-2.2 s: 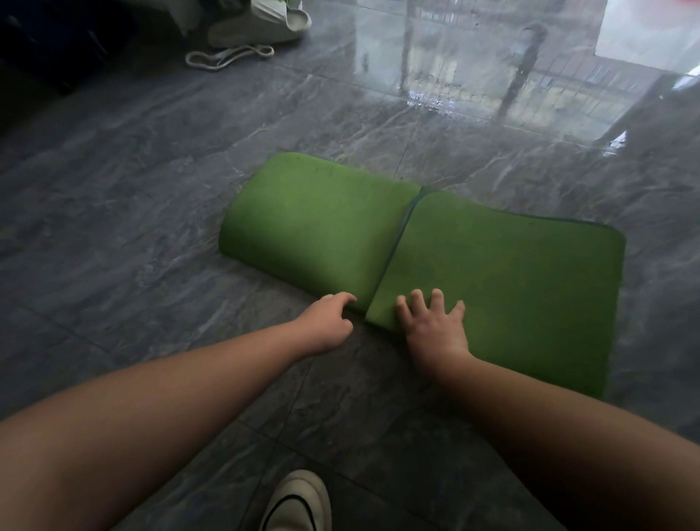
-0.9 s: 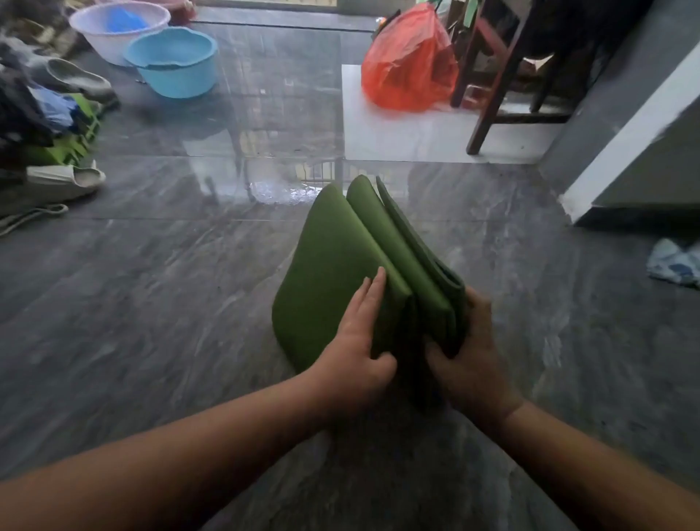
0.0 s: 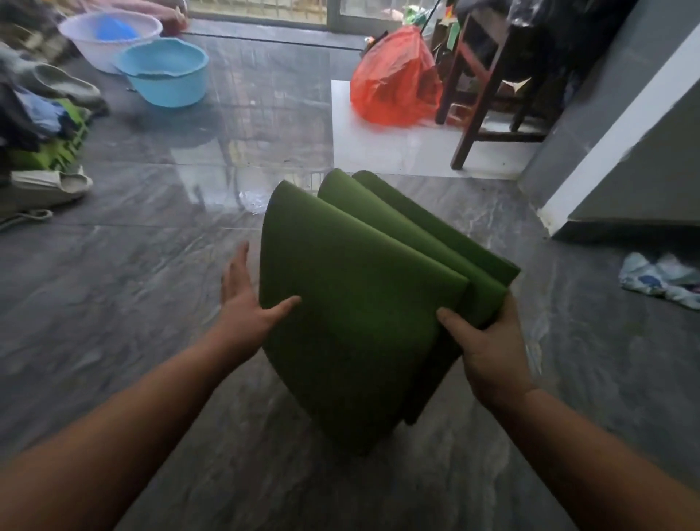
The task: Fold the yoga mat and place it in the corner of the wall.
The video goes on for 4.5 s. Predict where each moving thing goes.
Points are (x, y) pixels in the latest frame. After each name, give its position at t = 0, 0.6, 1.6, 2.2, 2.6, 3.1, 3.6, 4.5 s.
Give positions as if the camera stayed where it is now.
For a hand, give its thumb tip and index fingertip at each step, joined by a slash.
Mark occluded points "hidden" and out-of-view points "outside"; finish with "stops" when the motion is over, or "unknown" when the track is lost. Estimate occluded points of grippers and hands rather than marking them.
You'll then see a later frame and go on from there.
green yoga mat: (366, 301) (305, 361) (358, 353) (356, 342) (364, 312) (354, 419) (351, 422) (350, 424)
left hand: (299, 298)/(250, 239) (200, 350)/(215, 296) (277, 336)/(259, 260) (278, 331)/(263, 264) (263, 354)/(256, 313) (255, 516)/(273, 497) (288, 458)/(259, 439) (310, 450)/(308, 408)
right hand: (440, 311)/(470, 275) (400, 325)/(390, 277) (465, 338)/(452, 287) (447, 322)/(463, 266) (462, 344)/(471, 311) (447, 512)/(433, 501) (409, 472)/(428, 434) (398, 450)/(416, 397)

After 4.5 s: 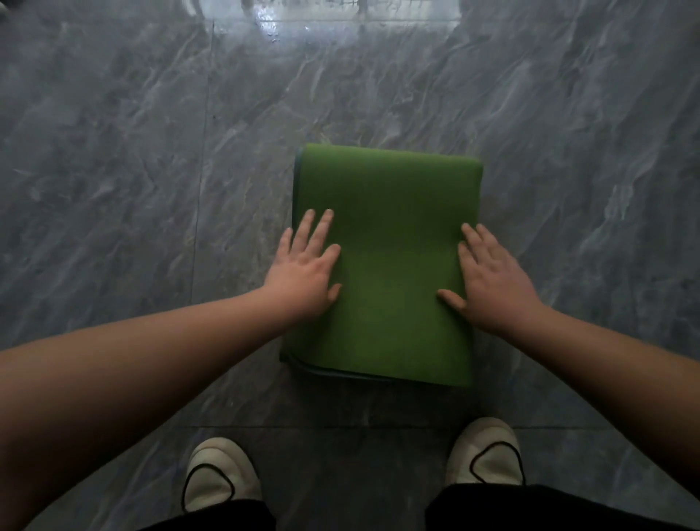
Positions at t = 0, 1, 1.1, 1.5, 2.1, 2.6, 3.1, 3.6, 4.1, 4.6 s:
green yoga mat: (385, 263) (386, 268) (388, 268) (384, 268) (386, 268) (381, 302) hidden hidden hidden hidden
left hand: (341, 284)/(339, 246) (357, 195)/(347, 164) (356, 188)/(346, 162) (334, 221)/(329, 178) (315, 235)/(286, 249) (257, 246)/(228, 268) unknown
right hand: (436, 290)/(463, 239) (433, 205)/(452, 164) (433, 201)/(452, 160) (440, 223)/(471, 186) (451, 235)/(456, 254) (499, 223)/(497, 260) unknown

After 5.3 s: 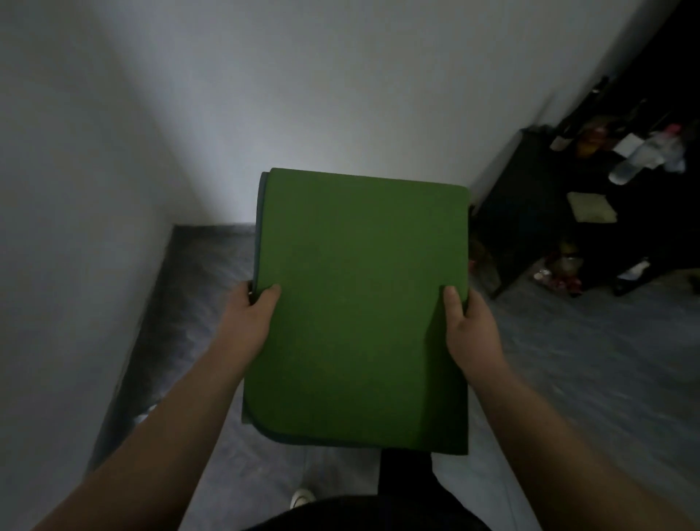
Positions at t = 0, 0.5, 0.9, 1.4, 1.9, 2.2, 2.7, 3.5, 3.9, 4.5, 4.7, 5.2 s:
green yoga mat: (359, 310) (406, 238) (398, 215) (392, 229) (379, 271) (372, 275) (368, 275) stops
left hand: (274, 282)/(269, 281) (370, 181)/(364, 187) (368, 144)/(358, 155) (368, 169)/(360, 176) (358, 237)/(352, 244) (352, 246)/(346, 251) (347, 246)/(341, 252) (346, 247)/(352, 229) (352, 256)/(357, 242) (359, 275)/(363, 257) (357, 271)/(361, 257) (356, 197)/(349, 187)
right hand: (450, 287)/(447, 287) (498, 175)/(493, 180) (460, 146)/(460, 154) (433, 175)/(437, 181) (405, 237)/(412, 240) (396, 248)/(400, 251) (388, 247)/(396, 248) (386, 244)/(379, 230) (384, 251)/(379, 238) (386, 275)/(379, 257) (385, 268)/(379, 254) (383, 185)/(382, 179)

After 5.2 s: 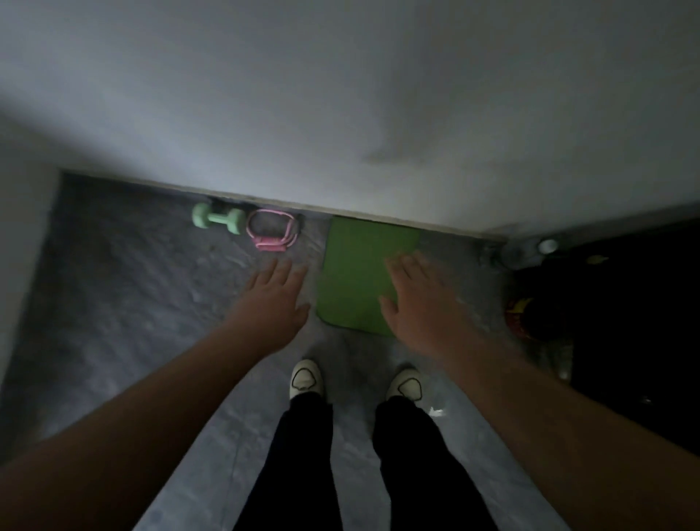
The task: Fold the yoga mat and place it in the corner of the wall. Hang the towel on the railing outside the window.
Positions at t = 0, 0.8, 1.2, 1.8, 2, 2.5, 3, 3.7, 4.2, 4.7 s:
small cartoon-print towel: hidden (33, 487) (33, 487) (33, 487) (33, 487) (33, 487) (33, 487) (21, 501) outside hidden

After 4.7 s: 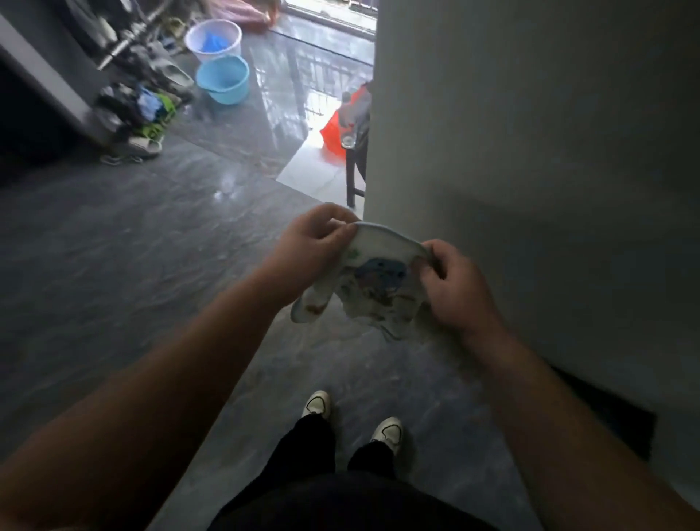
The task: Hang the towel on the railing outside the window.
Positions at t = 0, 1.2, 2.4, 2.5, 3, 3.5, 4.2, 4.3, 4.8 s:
small cartoon-print towel: (372, 281) outside outside outside outside outside outside outside outside
left hand: (354, 228)/(359, 231) outside outside outside outside outside outside outside outside
right hand: (411, 259)/(413, 270) outside outside outside outside outside outside outside outside

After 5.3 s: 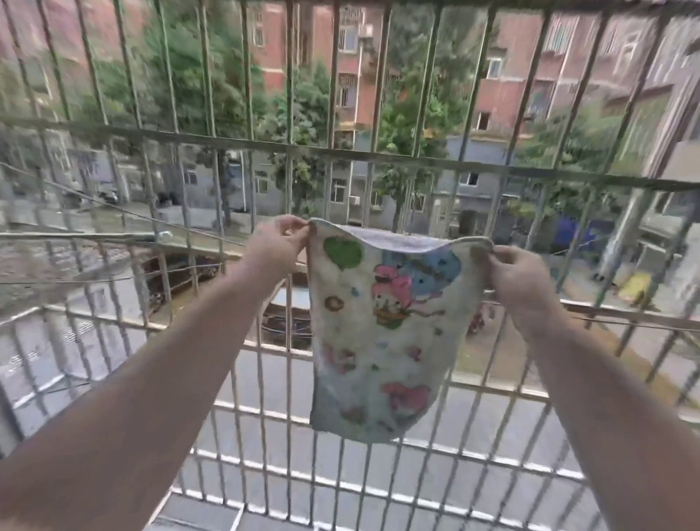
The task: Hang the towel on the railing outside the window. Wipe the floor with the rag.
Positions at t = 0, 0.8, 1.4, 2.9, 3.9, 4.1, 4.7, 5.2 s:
small cartoon-print towel: (385, 331) (365, 266) (360, 304) (350, 310) (388, 350) hidden hidden hidden
left hand: (313, 226)/(313, 231) (343, 230)/(343, 219) (345, 281)/(345, 274) (327, 288)/(329, 292) outside unknown
right hand: (469, 242)/(469, 260) (430, 231)/(419, 233) (399, 285)/(405, 283) (415, 305)/(408, 308) outside unknown

